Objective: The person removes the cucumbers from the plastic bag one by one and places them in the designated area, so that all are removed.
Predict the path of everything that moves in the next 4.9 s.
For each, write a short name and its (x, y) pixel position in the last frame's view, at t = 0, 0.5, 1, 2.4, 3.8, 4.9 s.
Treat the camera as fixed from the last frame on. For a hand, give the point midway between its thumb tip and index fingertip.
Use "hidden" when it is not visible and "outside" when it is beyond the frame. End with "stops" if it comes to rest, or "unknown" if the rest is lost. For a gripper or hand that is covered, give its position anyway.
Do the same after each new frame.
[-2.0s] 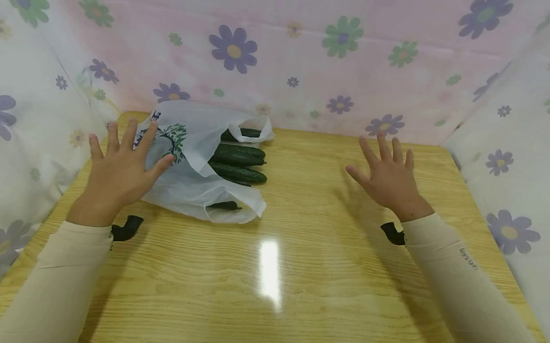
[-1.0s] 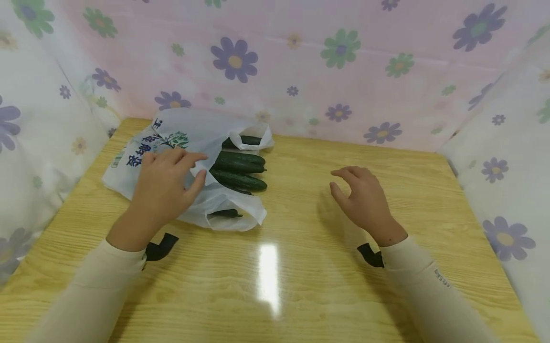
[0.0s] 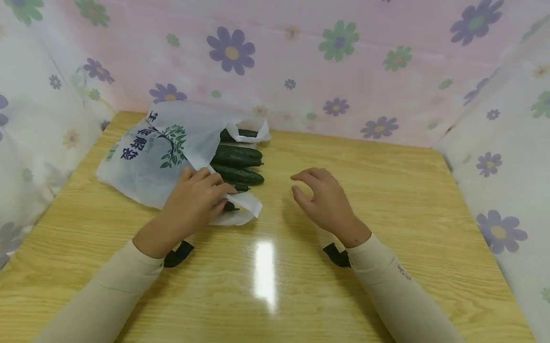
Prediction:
dark green cucumber: (234, 157) (234, 157) (234, 157) (221, 157) (225, 156) (256, 169)
left hand: (234, 197) (221, 204) (214, 206) (221, 210) (221, 208) (232, 211)
right hand: (297, 184) (288, 181) (254, 164) (222, 156) (232, 152) (285, 177)

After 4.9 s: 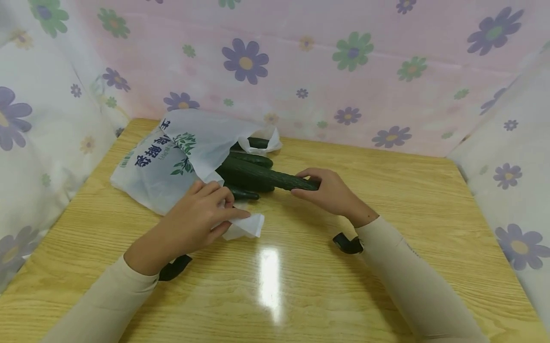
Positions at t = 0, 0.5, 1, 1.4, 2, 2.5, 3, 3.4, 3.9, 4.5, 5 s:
dark green cucumber: (268, 177) (280, 179) (295, 174) (314, 169) (324, 166) (333, 166) (340, 168) stops
left hand: (244, 219) (237, 222) (232, 225) stops
right hand: (297, 185) (316, 190) (332, 185) (343, 179) (352, 176) (362, 175) (367, 176) (368, 177) (369, 178) (369, 173) (369, 172)

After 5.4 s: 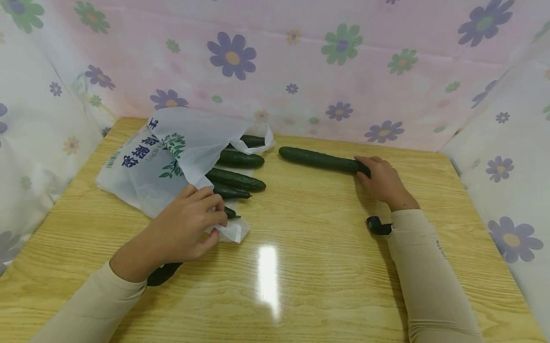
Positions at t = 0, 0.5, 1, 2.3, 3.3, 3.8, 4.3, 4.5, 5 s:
dark green cucumber with curled stem: (236, 180) (236, 180) (236, 180) (236, 180) (236, 180) (231, 179) (229, 178) (227, 177) (224, 177)
right hand: (362, 166) (358, 161) (340, 160) (277, 163) (253, 177) (247, 182) (241, 181) (238, 181) (234, 181)

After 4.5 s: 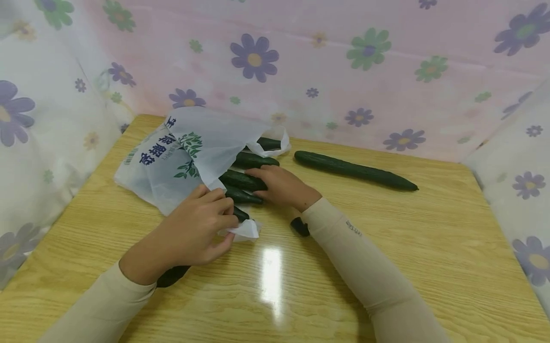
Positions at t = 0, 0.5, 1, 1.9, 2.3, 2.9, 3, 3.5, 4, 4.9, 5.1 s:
dark green cucumber with curled stem: (243, 180) (240, 180) (240, 175) (247, 178) (254, 179) (271, 184) (273, 186) (287, 189) (312, 188) (345, 190) (349, 189)
right hand: (253, 184) (249, 183) (247, 177) (266, 182) (278, 186) (306, 193) (311, 195) (333, 202) (357, 202) (386, 203) (390, 201)

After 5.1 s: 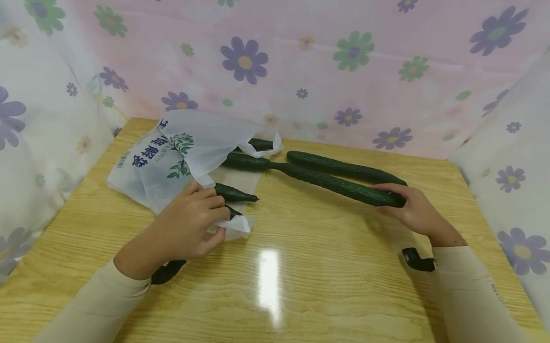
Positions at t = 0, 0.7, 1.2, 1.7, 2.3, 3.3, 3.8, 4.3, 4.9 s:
right hand: (379, 198) (382, 198) (381, 198) (380, 198) (378, 198) (385, 195) (387, 193) (386, 192) (368, 188)

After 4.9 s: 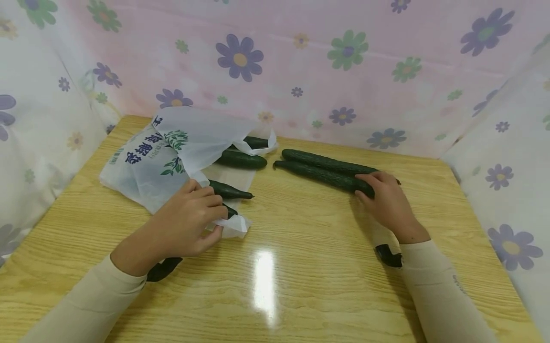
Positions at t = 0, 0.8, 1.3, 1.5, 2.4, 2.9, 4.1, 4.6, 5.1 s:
right hand: (362, 186) (327, 175) (309, 171) (305, 172) (280, 174) (256, 182) (227, 190) (230, 190) (231, 189)

